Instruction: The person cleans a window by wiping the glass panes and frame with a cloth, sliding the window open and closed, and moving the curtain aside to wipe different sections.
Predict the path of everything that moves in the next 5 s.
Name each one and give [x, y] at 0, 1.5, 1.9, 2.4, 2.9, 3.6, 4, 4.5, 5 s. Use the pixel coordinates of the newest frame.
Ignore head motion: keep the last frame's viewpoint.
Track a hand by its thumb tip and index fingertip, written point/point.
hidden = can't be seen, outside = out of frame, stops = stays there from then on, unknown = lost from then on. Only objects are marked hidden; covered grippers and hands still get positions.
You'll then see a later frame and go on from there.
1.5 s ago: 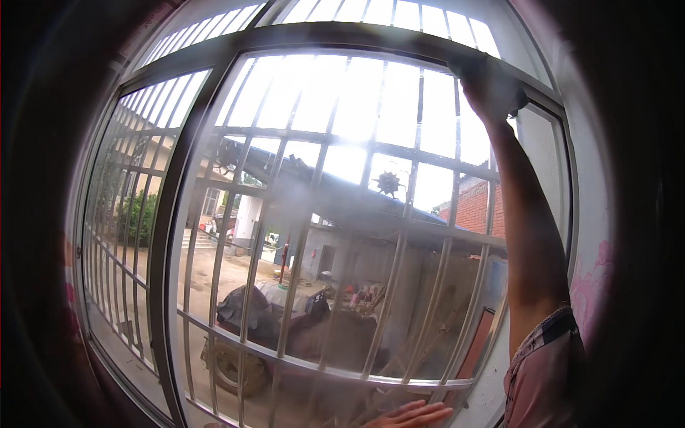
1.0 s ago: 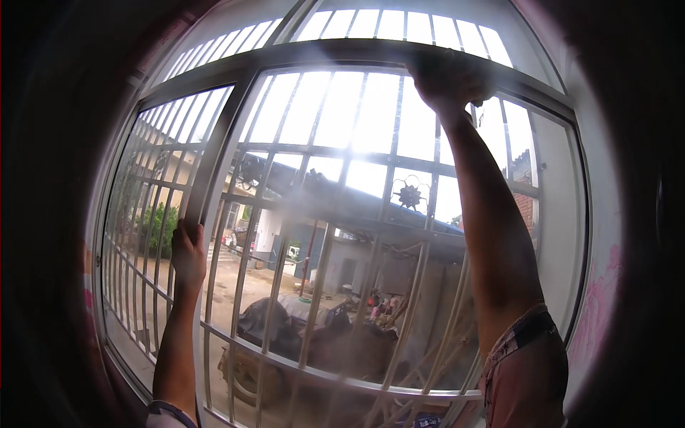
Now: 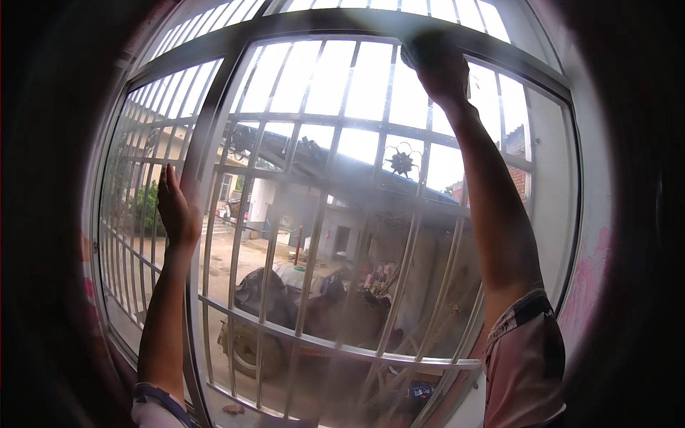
green cleaning cloth: [428, 48] [508, 93] [547, 111] [458, 218] [415, 311] [481, 323] [425, 337] [423, 308] [419, 303]
left hand: [200, 180]/[177, 162] [358, 132]/[362, 93] [458, 149]/[457, 116] [483, 151]/[478, 134] [492, 218]/[488, 178] [482, 317]/[471, 278] [392, 284]/[383, 283] [358, 259]/[363, 264] [369, 285]/[365, 275]
right hand: [415, 45]/[415, 47] [472, 114]/[479, 97] [533, 122]/[535, 116] [451, 253]/[457, 224] [414, 332]/[419, 304] [498, 307]/[480, 302] [498, 295]/[494, 297] [526, 281]/[508, 271] [427, 288]/[466, 246]

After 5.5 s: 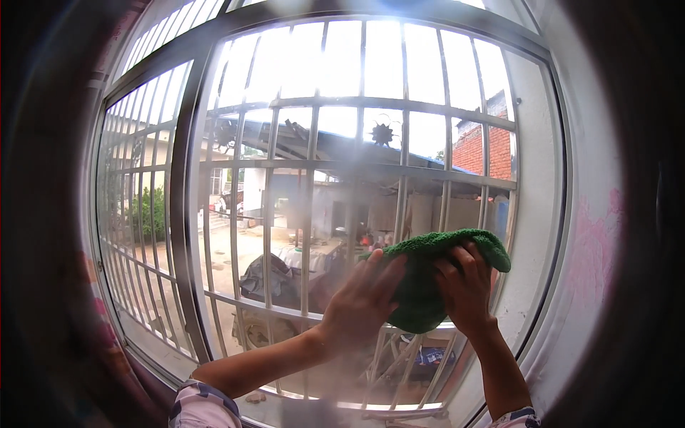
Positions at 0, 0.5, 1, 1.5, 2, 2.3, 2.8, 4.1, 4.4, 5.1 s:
green cleaning cloth: [428, 273] [376, 74] [306, 31] [250, 40] [219, 197] [287, 106] [226, 197] [374, 307] [409, 303] [481, 289]
left hand: [390, 303]/[399, 266] [349, 78]/[354, 62] [284, 35]/[288, 23] [246, 61]/[246, 37] [215, 211]/[205, 179] [267, 137]/[254, 105] [210, 212]/[198, 184] [359, 318]/[347, 281] [437, 238]/[438, 207] [471, 330]/[481, 302]
right hand: [440, 273]/[440, 261] [385, 80]/[382, 56] [307, 39]/[310, 20] [247, 45]/[244, 31] [241, 201]/[237, 193] [300, 101]/[290, 91] [235, 207]/[229, 188] [400, 317]/[393, 304] [479, 247]/[487, 229] [486, 328]/[505, 310]

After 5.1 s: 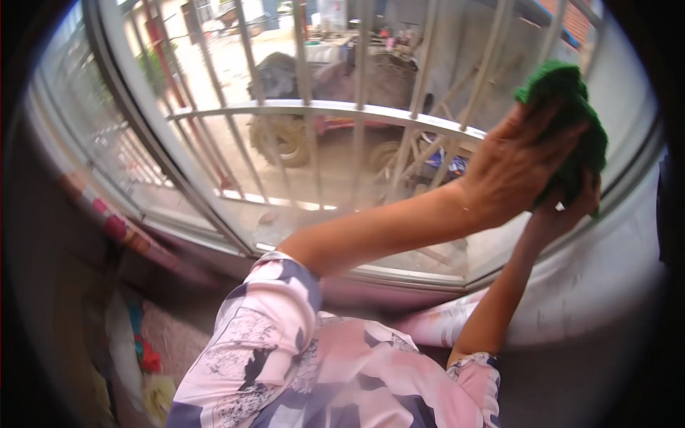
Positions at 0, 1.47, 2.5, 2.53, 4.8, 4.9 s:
green cleaning cloth: [567, 123] [446, 189] [459, 149] [455, 148] outside outside
left hand: [544, 176]/[567, 143] [202, 140]/[179, 155] [201, 132]/[177, 156] [202, 128]/[178, 152] [131, 242]/[134, 238] [131, 244]/[134, 240]
right hand: [559, 182]/[583, 171] [450, 168]/[493, 150] [222, 119]/[187, 128] [223, 113]/[188, 123] outside outside

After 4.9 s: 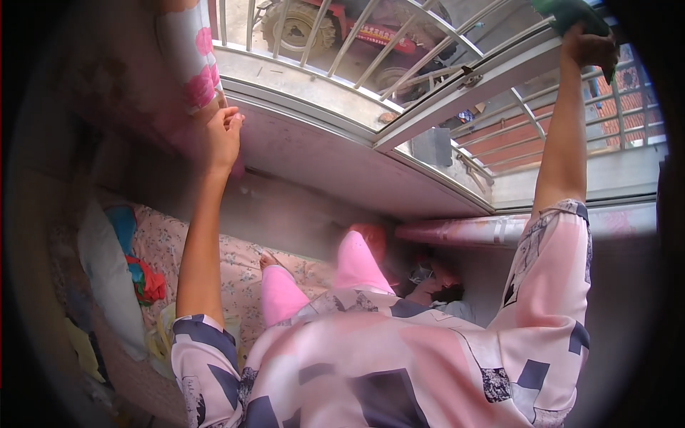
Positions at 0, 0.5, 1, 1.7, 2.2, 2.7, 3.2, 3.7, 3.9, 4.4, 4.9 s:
green cleaning cloth: [576, 19] [572, 28] [566, 26] [565, 25] [563, 19] [568, 29] [561, 29] [557, 26] [569, 32] [511, 13] hidden
pink and orange floral curtain: [182, 70] [182, 70] [182, 70] hidden hidden outside stops
left hand: [242, 113]/[241, 108] [286, 62]/[285, 57] outside unknown

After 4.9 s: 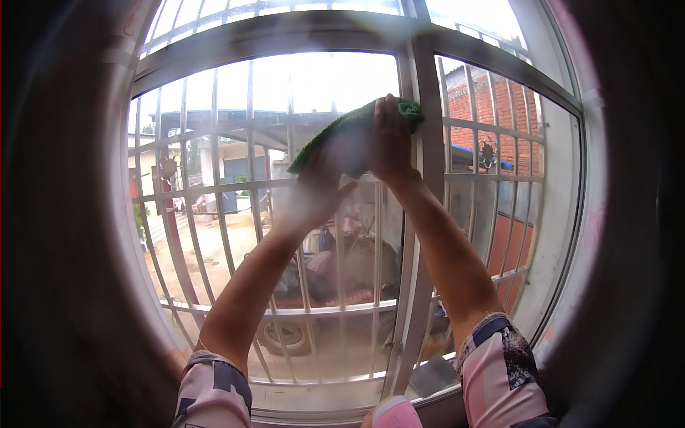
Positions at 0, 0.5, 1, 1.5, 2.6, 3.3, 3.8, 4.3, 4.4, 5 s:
green cleaning cloth: [353, 137] [305, 112] [307, 176] [351, 149] [205, 90] [244, 114] [304, 283] [320, 295] [323, 298] [341, 311]
left hand: [352, 184]/[344, 144] [280, 127]/[277, 95] [300, 198]/[279, 161] [330, 164]/[327, 130] [188, 108]/[187, 79] [221, 140]/[213, 109] [293, 303]/[272, 276] [319, 121]/[316, 101] [323, 124]/[319, 103] [317, 337]/[321, 315]
right hand: [358, 128]/[383, 99] [314, 123]/[326, 88] [330, 186]/[318, 160] [366, 167]/[375, 137] [209, 97]/[225, 65] [253, 112]/[254, 95] [326, 284]/[310, 267] [364, 111]/[362, 100] [364, 114]/[363, 102] [349, 323]/[356, 294]

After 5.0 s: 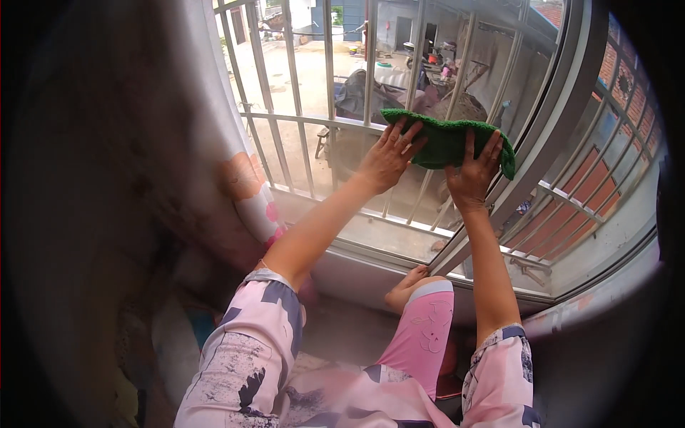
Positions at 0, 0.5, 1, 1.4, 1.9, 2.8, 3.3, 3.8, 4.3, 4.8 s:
green cleaning cloth: [447, 141] [447, 126] [457, 117] [492, 110] outside [359, 10] [364, 13] [307, 22] [270, 43] hidden
pink and orange floral curtain: [214, 139] [225, 199] [193, 276] [166, 232] [106, 187] [82, 94] [86, 106] [77, 98] [135, 201] [135, 201]
left hand: [411, 162]/[425, 138] [215, 139]/[221, 109] [120, 184]/[127, 168] [106, 189]/[105, 172] [66, 155]/[66, 155] [98, 53]/[103, 40] [59, 97]/[59, 91] [101, 91]/[94, 82] [228, 7]/outside unknown
right hand: [450, 158]/[471, 128] [435, 134]/[475, 111] [450, 126]/[490, 107] [489, 114]/[513, 119] outside [364, 9]/outside [361, 14]/outside [298, 29]/[311, 2] [278, 39]/[271, 19] [261, 40]/[257, 25]

